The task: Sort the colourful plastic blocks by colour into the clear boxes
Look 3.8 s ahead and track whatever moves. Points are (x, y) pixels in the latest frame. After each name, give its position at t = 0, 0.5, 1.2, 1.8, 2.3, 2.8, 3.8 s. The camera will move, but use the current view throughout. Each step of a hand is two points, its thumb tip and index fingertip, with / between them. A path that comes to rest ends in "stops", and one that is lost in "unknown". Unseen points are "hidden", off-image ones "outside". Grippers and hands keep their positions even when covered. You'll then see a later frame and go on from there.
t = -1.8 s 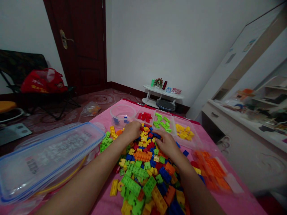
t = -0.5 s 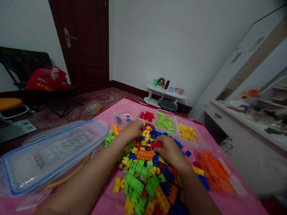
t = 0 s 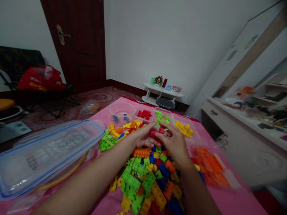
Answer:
red blocks: (155, 134) (151, 119) hidden hidden hidden hidden hidden
pile of mixed-colour blocks: (146, 169) (146, 169) (146, 169) (146, 169) (147, 164) (147, 165) (152, 169)
left hand: (159, 121)/(164, 133) (154, 110)/(155, 114) (125, 123)/(123, 121) (130, 134)/(135, 130) (100, 152)/(116, 136) (114, 151)/(125, 138) (153, 130)/(154, 129)
right hand: (158, 132)/(159, 124) (176, 126)/(175, 121) (177, 128)/(173, 126) (173, 131)/(168, 130) (171, 132)/(166, 130) (171, 131)/(167, 130) (177, 141)/(174, 136)

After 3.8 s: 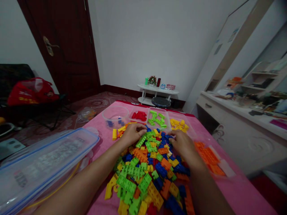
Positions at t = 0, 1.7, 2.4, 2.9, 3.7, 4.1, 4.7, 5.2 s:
small orange block: (163, 151) (163, 151) (168, 134) hidden hidden hidden hidden hidden
long orange block: (140, 155) (140, 155) (144, 152) (146, 152) (156, 138) (196, 130) hidden hidden
small orange block: (166, 164) (166, 164) (166, 164) (166, 164) (166, 164) (166, 164) (166, 164) (167, 173)
left hand: (146, 131)/(148, 130) (139, 141)/(140, 140) (140, 157)/(145, 148) (143, 158)/(145, 152) (158, 139)/(152, 134) (154, 130)/(152, 129) (132, 146)/(135, 139) (150, 167)/(150, 165)
right hand: (171, 139)/(168, 134) (158, 124)/(158, 119) (170, 139)/(169, 133) (196, 141)/(196, 139) (154, 144)/(157, 139) (194, 133)/(196, 129) (172, 169)/(172, 161) (170, 181)/(165, 174)

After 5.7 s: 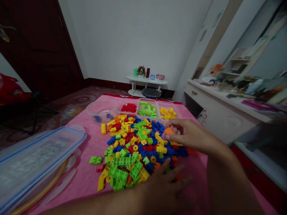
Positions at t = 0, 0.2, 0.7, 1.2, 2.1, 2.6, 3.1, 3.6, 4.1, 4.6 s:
small orange block: (169, 131) (166, 129) (162, 129) hidden hidden hidden hidden hidden hidden hidden
orange blocks: hidden hidden hidden hidden (152, 125) (165, 121) hidden hidden hidden hidden
long orange block: hidden hidden hidden hidden hidden hidden (109, 151) (109, 151) (118, 148) (132, 137)
left hand: outside/(195, 205) (176, 181)/(176, 176) (148, 139)/(150, 130) (140, 146)/(145, 141) (152, 124)/(149, 131) (156, 128)/(156, 132) (120, 114)/(121, 111) (116, 125)/(119, 122) (117, 114)/(119, 111) (123, 113)/(126, 111)
right hand: (168, 135)/(167, 130) (164, 133)/(163, 127) (161, 131)/(159, 127) (171, 150)/(167, 144) (155, 127)/(155, 123) (164, 123)/(162, 123) (187, 122)/(190, 122) (142, 130)/(139, 121) (115, 152)/(109, 147) (124, 141)/(120, 136)

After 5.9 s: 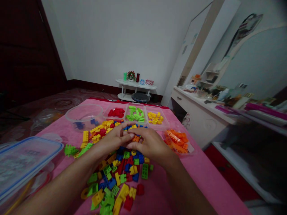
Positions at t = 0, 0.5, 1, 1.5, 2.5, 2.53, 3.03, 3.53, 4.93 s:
blue blocks: hidden hidden hidden (132, 130) (128, 131) (128, 131) (126, 132) (121, 135) (84, 119)
left hand: (138, 134)/(136, 123) (126, 132)/(128, 130) (124, 153)/(131, 145) (129, 131)/(130, 130) (120, 138)/(118, 133) (120, 138)/(117, 133) (126, 131)/(127, 132) (123, 124)/(127, 125) (93, 163)/(104, 138)
right hand: (132, 143)/(128, 134) (177, 123)/(179, 120) (142, 155)/(140, 149) (131, 134)/(130, 126) (124, 172)/(123, 161) (124, 174)/(122, 162) (128, 134)/(130, 130) (132, 130)/(132, 126) (129, 136)/(126, 139)

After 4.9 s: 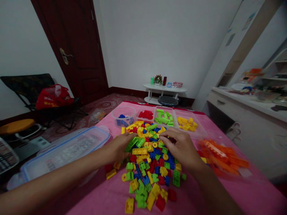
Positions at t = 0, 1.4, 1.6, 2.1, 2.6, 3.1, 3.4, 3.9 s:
flat green block: hidden (173, 133) (173, 133) (163, 149) (164, 134) hidden hidden hidden
small green block: hidden (159, 146) (158, 142) (158, 129) hidden hidden hidden hidden
left hand: (130, 155)/(138, 136) (159, 158)/(166, 145) (158, 147)/(162, 142) (166, 132)/(161, 131) (149, 116)/(151, 115) (125, 106)/(124, 105) (126, 106)/(125, 106) (150, 127)/(153, 122)
right hand: (162, 137)/(159, 139) (179, 125)/(177, 127) (178, 126)/(176, 127) (161, 136)/(160, 130) (163, 124)/(165, 124) (129, 132)/(128, 129) (120, 136)/(120, 134) (176, 164)/(174, 156)

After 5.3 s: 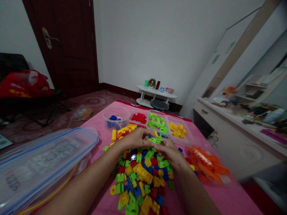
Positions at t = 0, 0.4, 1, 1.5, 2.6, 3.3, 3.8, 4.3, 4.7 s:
bunch of green blocks: (156, 140) (154, 141) (151, 136) hidden hidden hidden hidden hidden hidden
yellow blocks: hidden hidden hidden hidden (159, 137) (182, 130) hidden hidden hidden
left hand: (154, 146)/(156, 140) (150, 145)/(150, 142) (154, 133)/(152, 132) (147, 136)/(147, 133) (157, 143)/(156, 138) (151, 140)/(152, 138) (156, 154)/(156, 149) (154, 161)/(156, 154) (152, 146)/(153, 143)
right hand: (153, 144)/(155, 145) (150, 150)/(151, 146) (145, 141)/(143, 133) (163, 121)/(169, 113) (158, 139)/(157, 135) (175, 134)/(177, 132) (157, 141)/(154, 135) (167, 153)/(164, 147) (166, 149)/(165, 148)

